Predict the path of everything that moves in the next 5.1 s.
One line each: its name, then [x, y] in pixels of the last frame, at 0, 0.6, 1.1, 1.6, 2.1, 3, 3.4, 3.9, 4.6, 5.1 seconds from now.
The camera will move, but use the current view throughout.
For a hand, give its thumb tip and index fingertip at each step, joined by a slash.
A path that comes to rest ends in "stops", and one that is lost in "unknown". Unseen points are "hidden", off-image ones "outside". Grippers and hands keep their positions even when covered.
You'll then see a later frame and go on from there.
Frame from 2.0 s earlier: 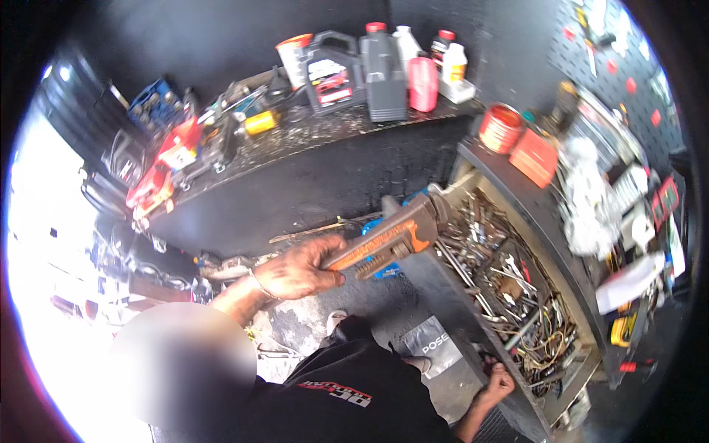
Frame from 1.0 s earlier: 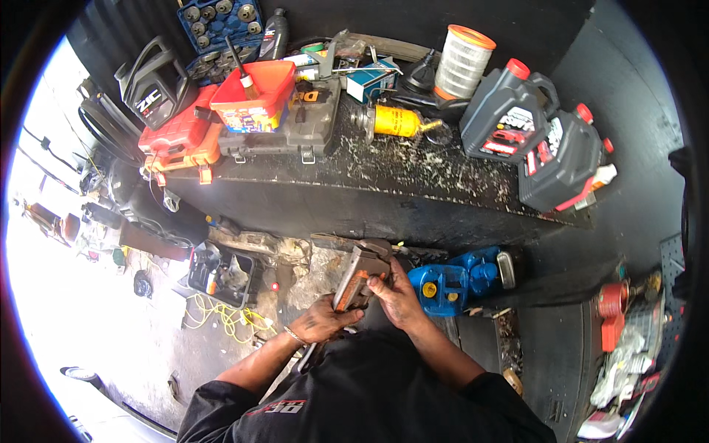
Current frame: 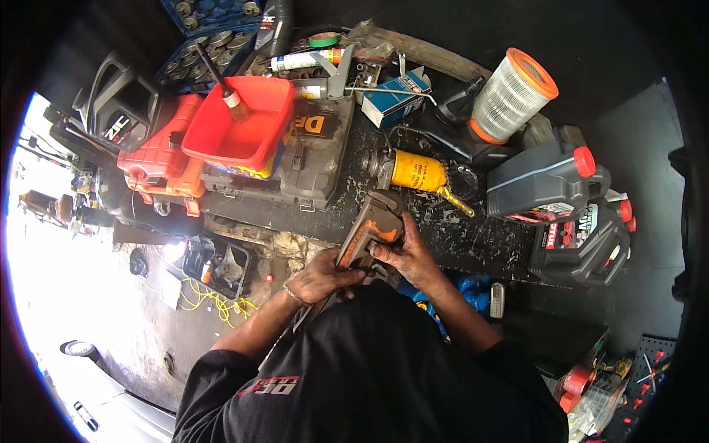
orange and steel pipe wrench: [359, 243] [356, 242] [359, 252] [359, 261] [362, 266] [364, 266] [365, 262] [360, 257] stops
left hand: [363, 276]/[366, 263] [353, 288]/[366, 258] [351, 294]/[355, 250] [359, 301]/[358, 264] [361, 304]/[359, 271] [365, 306]/[359, 272] [363, 298]/[356, 267] [359, 292]/[352, 263] [357, 288]/[348, 257] [356, 289]/[347, 263]
right hand: [375, 248]/[386, 204] [376, 248]/[385, 203] [376, 267]/[388, 213] [374, 274]/[389, 219] [396, 249]/[386, 230] [396, 249]/[387, 241] [378, 268]/[386, 229] [375, 270]/[382, 224] [369, 265]/[380, 223] [366, 265]/[381, 227]

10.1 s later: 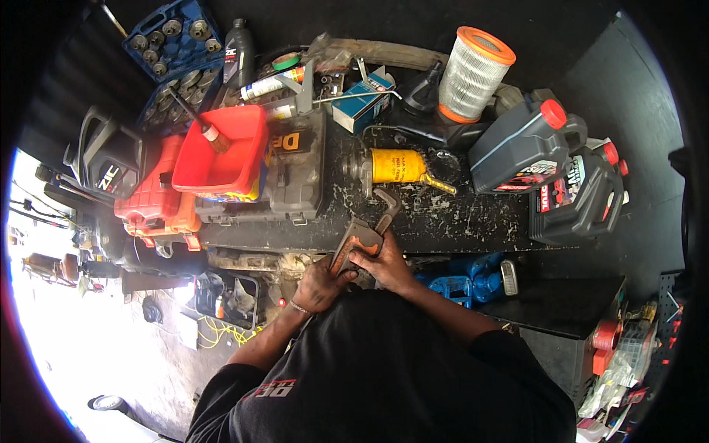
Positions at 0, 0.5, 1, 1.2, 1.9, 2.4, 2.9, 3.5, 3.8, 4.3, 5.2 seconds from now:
orange and steel pipe wrench: [347, 251] [342, 250] [341, 251] [340, 251] [337, 253] [336, 254] [331, 239] [351, 230] [363, 222] [366, 222] [378, 224]
yellow fuel filter with metal head: [390, 166] [390, 166] [390, 166] [390, 166] [390, 166] [390, 166] [388, 165] [388, 155] [391, 157] [380, 152] [387, 151]
left hand: [355, 276]/[340, 265] [352, 272]/[338, 263] [352, 272]/[337, 264] [350, 272]/[334, 264] [348, 272]/[331, 268] [347, 271]/[332, 266] [327, 268]/[318, 253] [356, 254]/[343, 237] [370, 242]/[355, 229] [374, 240]/[358, 225] [363, 211]/[381, 213]
right hand: [354, 258]/[364, 222] [352, 259]/[358, 224] [349, 257]/[357, 224] [347, 259]/[356, 227] [344, 261]/[352, 227] [342, 259]/[350, 225] [399, 186]/[391, 143] [399, 178]/[394, 130] [400, 178]/[400, 132] [394, 173]/[391, 126] [402, 168]/[392, 123]

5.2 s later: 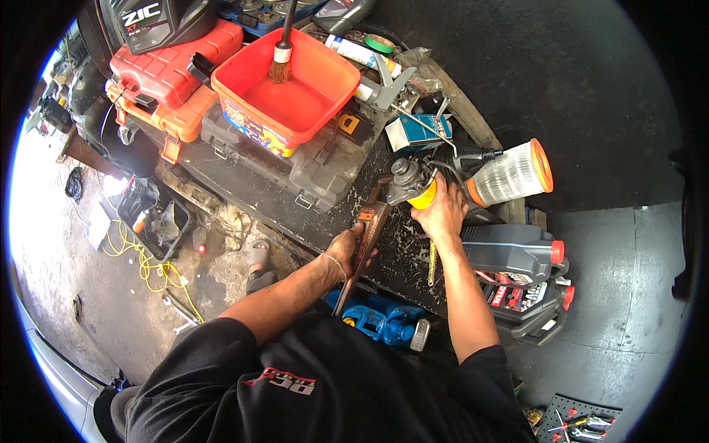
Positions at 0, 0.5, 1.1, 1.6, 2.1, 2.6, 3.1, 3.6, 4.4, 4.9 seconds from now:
left hand: [358, 224]/[373, 236] [356, 222]/[374, 236] [358, 224]/[378, 235] [359, 222]/[373, 240] [357, 220]/[373, 235] [359, 221]/[373, 236] [361, 223]/[374, 232] [354, 222]/[370, 235] [376, 229]/[379, 245] [379, 251]/[371, 251]
right hand: [418, 211]/[439, 171] [414, 209]/[434, 167] [417, 215]/[438, 177] [407, 210]/[434, 175] [409, 213]/[424, 177] [410, 211]/[424, 169] [412, 209]/[421, 167] [415, 215]/[426, 172] stops

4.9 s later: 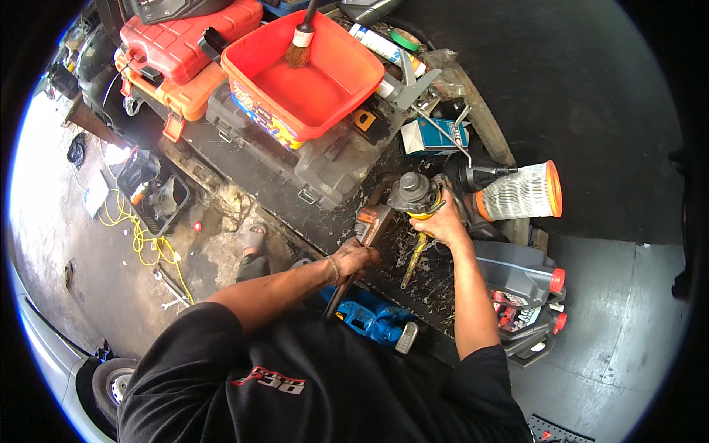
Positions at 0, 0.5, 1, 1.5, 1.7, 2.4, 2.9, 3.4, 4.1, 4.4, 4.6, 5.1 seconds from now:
orange and steel pipe wrench: [363, 245] [365, 244] [368, 242] [364, 243] [363, 242] [343, 255] [345, 258] [358, 261] stops
yellow fuel filter with metal head: [420, 204] [422, 204] [422, 199] [416, 199] [416, 201] [401, 214] [403, 217] [406, 220] [405, 223] stops
yellow-handled chain wrench: [414, 260] [414, 260] [414, 260] [414, 260] [414, 260] [414, 260] [414, 260] [414, 260] [448, 291] [484, 293] [470, 291] [443, 287]
left hand: [378, 254]/[370, 254] [380, 258]/[372, 254] [382, 259]/[372, 255] [370, 260]/[361, 260] [367, 258]/[360, 257] [341, 276]/[329, 265] [338, 284]/[337, 272] [392, 237]/[412, 183] [375, 224]/[395, 186] [371, 228]/[394, 179] [372, 230]/[395, 180] [375, 226]/[395, 191]
right hand: [412, 222]/[432, 182] [417, 222]/[436, 186] [414, 217]/[435, 188] [411, 219]/[433, 179] [407, 221]/[435, 178] [392, 236]/[416, 194] [389, 236]/[416, 197] [385, 230]/[413, 199] [398, 295]/[413, 279] [435, 291]/[439, 278] [421, 296]/[431, 278] [399, 304]/[413, 287]

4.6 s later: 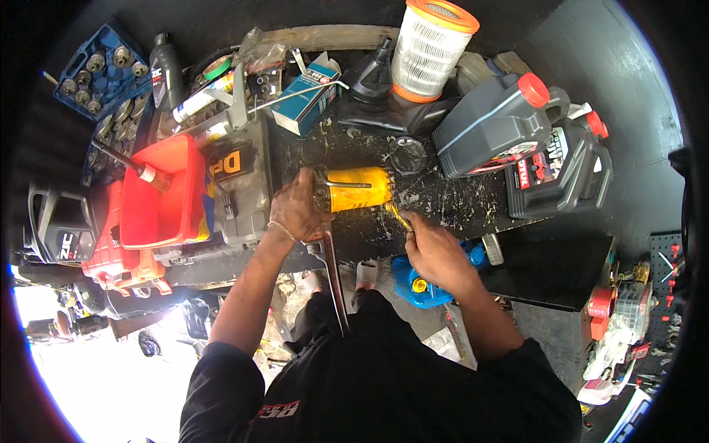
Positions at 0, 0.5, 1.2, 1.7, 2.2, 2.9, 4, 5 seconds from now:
yellow-handled chain wrench: [400, 219] [394, 229] [416, 209] [423, 197] [412, 197] [407, 196] [407, 191] [410, 197]
left hand: [329, 220]/[305, 167] [328, 214]/[310, 176] [372, 141]/[368, 126] [395, 186]/[400, 179] [374, 203]/[392, 173] [379, 197]/[388, 163] [368, 200]/[388, 166] [364, 199]/[387, 168]
right hand: [410, 238]/[409, 212] [406, 257]/[407, 230] [430, 223]/[420, 205] [434, 212]/[423, 199] [420, 200]/[406, 198] [412, 198]/[402, 206] [383, 213]/[394, 191] [387, 214]/[392, 195]

